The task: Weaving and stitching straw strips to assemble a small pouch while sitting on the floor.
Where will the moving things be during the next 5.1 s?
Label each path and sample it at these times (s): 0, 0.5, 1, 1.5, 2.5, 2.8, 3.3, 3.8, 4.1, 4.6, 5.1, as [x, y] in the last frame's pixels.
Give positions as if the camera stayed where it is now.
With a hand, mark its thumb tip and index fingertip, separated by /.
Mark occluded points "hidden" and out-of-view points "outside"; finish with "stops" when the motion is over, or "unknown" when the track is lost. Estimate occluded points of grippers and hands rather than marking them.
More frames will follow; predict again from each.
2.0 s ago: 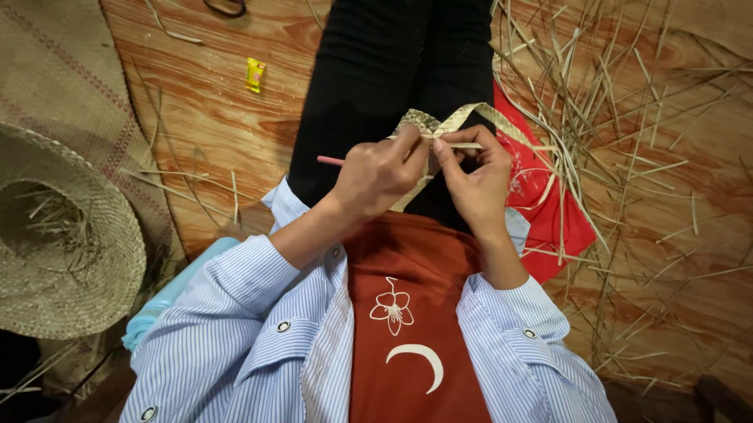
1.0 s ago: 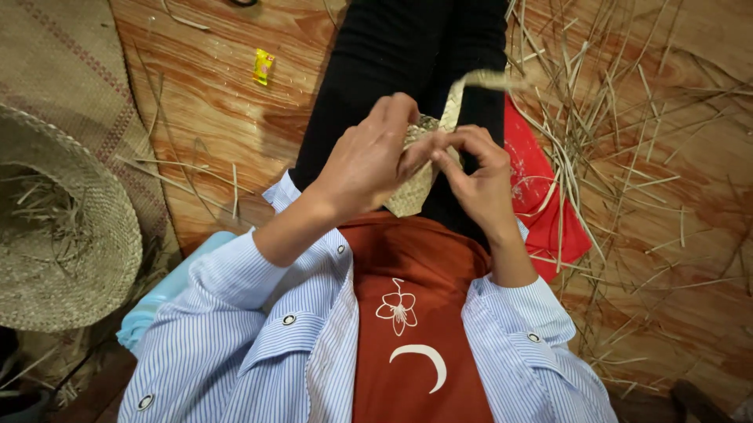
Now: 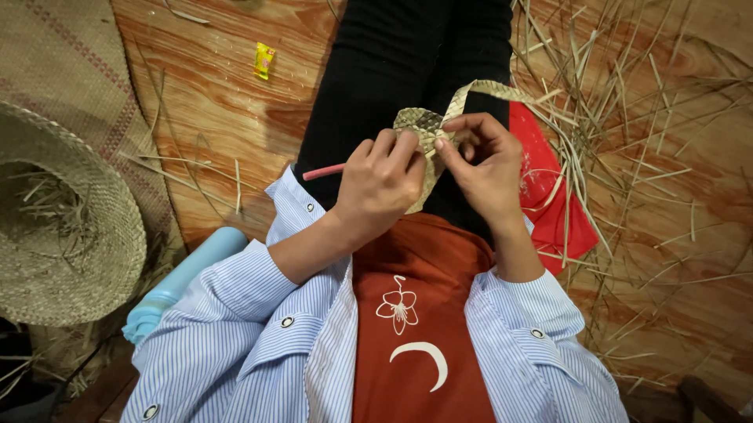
small woven straw pouch with braided strap: [426, 159] [425, 161] [422, 162] [424, 164] [408, 170] [407, 171] [404, 170] [408, 169] [408, 169] [409, 171] [416, 173]
thin pink-handled weaving tool: [326, 172] [324, 165] [335, 167] [339, 156] [322, 139] [324, 139] [322, 137] [325, 142] [325, 142] [325, 151] [325, 159]
left hand: [416, 149]/[413, 159] [418, 152]/[410, 158] [416, 147]/[422, 151] [428, 143]/[434, 140] [431, 146]/[438, 134] [432, 144]/[440, 122] [433, 142]/[441, 122] [429, 146]/[444, 124] [428, 143]/[445, 121] [424, 155]/[441, 133] [419, 158]/[432, 139]
right hand: [436, 140]/[445, 126] [436, 140]/[449, 130] [445, 142]/[459, 130] [448, 140]/[452, 130] [433, 169]/[433, 161] [434, 159]/[438, 152] [425, 162]/[427, 155] [445, 145]/[454, 143] [443, 150]/[452, 146] [447, 158]/[456, 153] [454, 151]/[463, 145]

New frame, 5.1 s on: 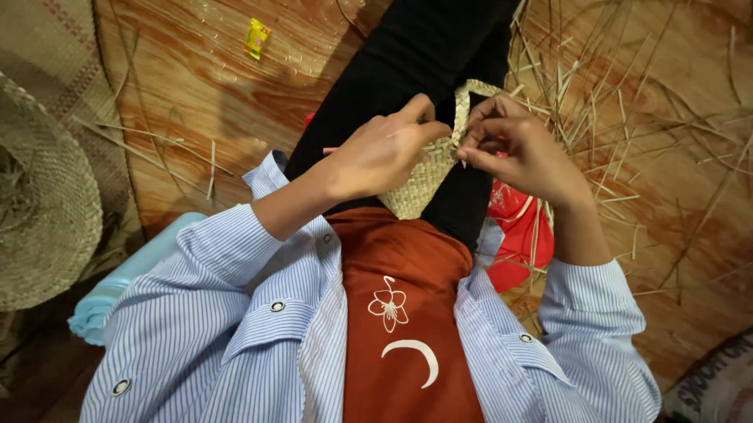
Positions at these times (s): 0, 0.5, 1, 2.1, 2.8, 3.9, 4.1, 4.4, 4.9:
small woven straw pouch with braided strap: [421, 174] [428, 171] [433, 170] [427, 180] [445, 184] [446, 183] [445, 183] stops
left hand: [427, 160]/[442, 142] [407, 148]/[445, 133] [412, 153]/[418, 152] [440, 140]/[431, 152] [465, 152]/[477, 134] [459, 154]/[465, 139] [463, 157]/[465, 141] [460, 164]/[465, 158] [460, 166]/[467, 160]
right hand: [461, 156]/[469, 151] [465, 149]/[470, 145] [463, 139]/[471, 141] [449, 159]/[462, 151] [470, 166]/[465, 167] [460, 183]/[464, 184] [479, 168]/[493, 158] [470, 171]/[471, 169] [471, 165]/[466, 169]

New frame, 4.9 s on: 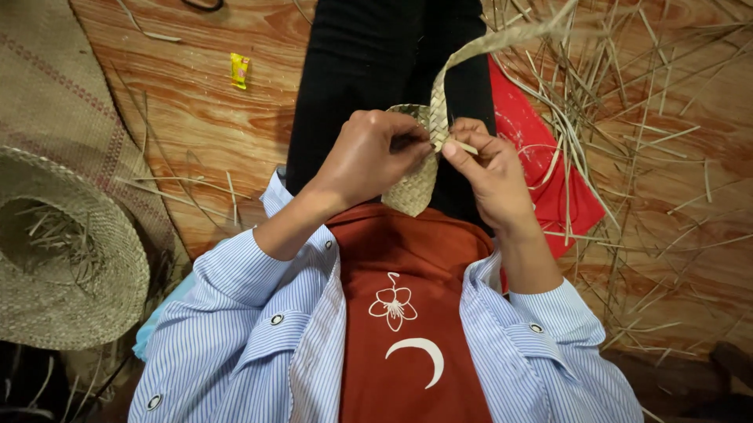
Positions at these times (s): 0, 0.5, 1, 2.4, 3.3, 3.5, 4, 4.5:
small woven straw pouch with braided strap: [414, 167] [410, 166] [399, 168] [400, 163] stops
left hand: [428, 150]/[433, 142] [424, 138]/[422, 136] [412, 125]/[417, 132] [415, 130]/[417, 129] [379, 155]/[376, 146] [378, 153]/[372, 151] [386, 151]/[381, 149] [382, 146]/[375, 143]
right hand: [443, 146]/[441, 150] [454, 123]/[476, 103] [417, 143]/[417, 141] [427, 126]/[430, 118] [424, 129]/[421, 128] [423, 129]/[421, 129] [423, 133]/[425, 135] [427, 135]/[428, 126]

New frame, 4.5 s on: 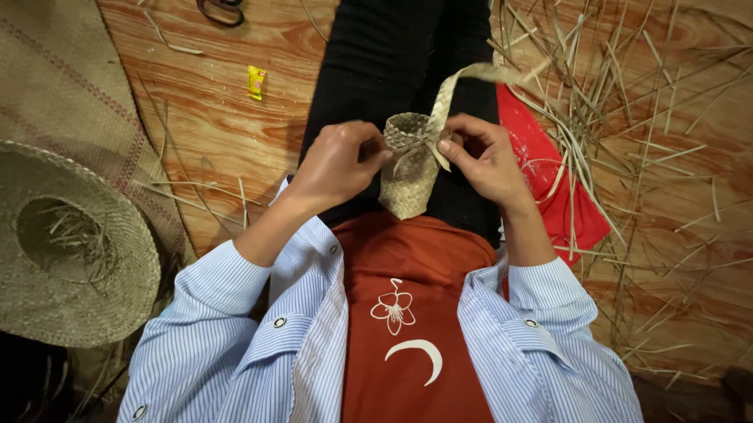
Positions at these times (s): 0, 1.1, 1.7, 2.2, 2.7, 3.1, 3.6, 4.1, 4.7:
left hand: [390, 153]/[384, 151] [424, 133]/[417, 145] [402, 164]/[385, 165] [386, 164]/[382, 162] [394, 162]/[386, 161] [402, 156]/[400, 159] [404, 146]/[384, 165] [409, 143]/[407, 148] [407, 148]/[401, 153]
right hand: [434, 144]/[435, 136] [438, 151]/[440, 158] [419, 154]/[433, 144] [418, 155]/[432, 148] [434, 139]/[437, 152] [423, 136]/[429, 144] [423, 130]/[427, 138] [408, 147]/[409, 133] [428, 135]/[434, 124]

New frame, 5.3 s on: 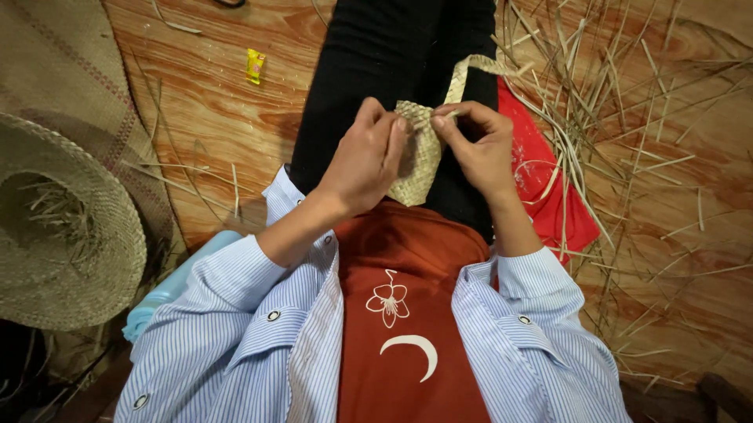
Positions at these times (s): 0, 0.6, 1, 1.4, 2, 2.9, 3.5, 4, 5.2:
small woven straw pouch with braided strap: [418, 154] [419, 157] [414, 155] [411, 155] [410, 156] [408, 157] [405, 155] [401, 158] [406, 155]
thin pink-handled weaving tool: hidden [319, 178] [307, 161] [310, 154] [317, 165] [324, 152] [319, 146] [308, 144] [320, 155]
left hand: [404, 123]/[403, 134] [406, 143]/[409, 139] [393, 139]/[398, 136] [395, 138]/[394, 146] [391, 136]/[392, 149] [401, 134]/[406, 137] [402, 136]/[401, 135] [413, 136]/[409, 124] [413, 124]/[416, 136]
right hand: [432, 116]/[434, 112] [434, 122]/[434, 112] [426, 127]/[428, 110] [420, 129]/[427, 118] [419, 128]/[428, 115] [431, 135]/[447, 126] [429, 138]/[441, 123] [422, 139]/[431, 111] [425, 134]/[418, 126]

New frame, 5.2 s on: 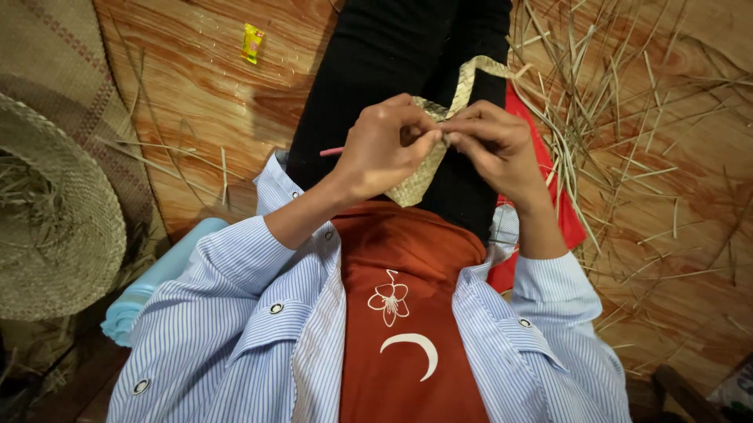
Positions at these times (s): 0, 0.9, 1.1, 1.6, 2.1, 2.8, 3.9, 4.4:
small woven straw pouch with braided strap: [422, 157] [421, 157] [422, 156] [423, 157] [421, 154] [410, 153] [407, 153] [407, 159]
thin pink-handled weaving tool: [333, 152] [334, 154] [334, 151] [334, 151] [329, 162] [315, 147] [296, 122] [318, 126]
left hand: [432, 126]/[435, 139] [427, 130]/[433, 139] [429, 131]/[434, 141] [432, 126]/[439, 133] [429, 138]/[415, 131] [396, 135]/[402, 135] [396, 148]/[381, 141] [408, 120]/[397, 124]
right hand: [443, 137]/[437, 128] [436, 142]/[439, 134] [435, 145]/[438, 134] [438, 138]/[442, 133] [441, 138]/[448, 137] [437, 133]/[443, 136] [432, 136]/[438, 133] [427, 128]/[433, 121]

